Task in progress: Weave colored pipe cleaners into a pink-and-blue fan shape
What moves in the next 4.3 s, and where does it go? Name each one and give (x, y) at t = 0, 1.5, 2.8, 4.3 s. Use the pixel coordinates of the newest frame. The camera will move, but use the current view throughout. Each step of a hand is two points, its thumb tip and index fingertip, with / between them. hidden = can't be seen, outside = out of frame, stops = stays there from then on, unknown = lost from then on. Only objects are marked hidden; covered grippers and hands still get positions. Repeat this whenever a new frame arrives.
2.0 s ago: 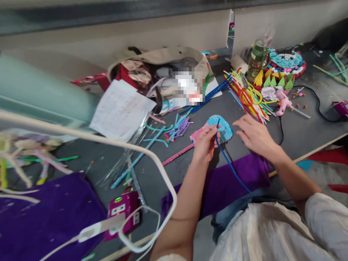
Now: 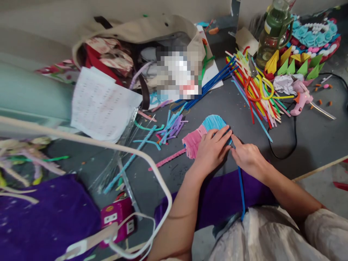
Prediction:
dark blue pipe cleaner: (240, 174) (230, 183) (226, 176) (225, 175)
pink hot glue gun: (302, 96) (302, 96) (313, 95) (254, 86)
left hand: (229, 146)/(233, 132) (235, 147)/(235, 136) (238, 150)/(235, 136) (236, 142)/(234, 136)
right hand: (233, 149)/(232, 135) (223, 169)/(224, 168) (307, 103)/(304, 108) (241, 84)/(238, 87)

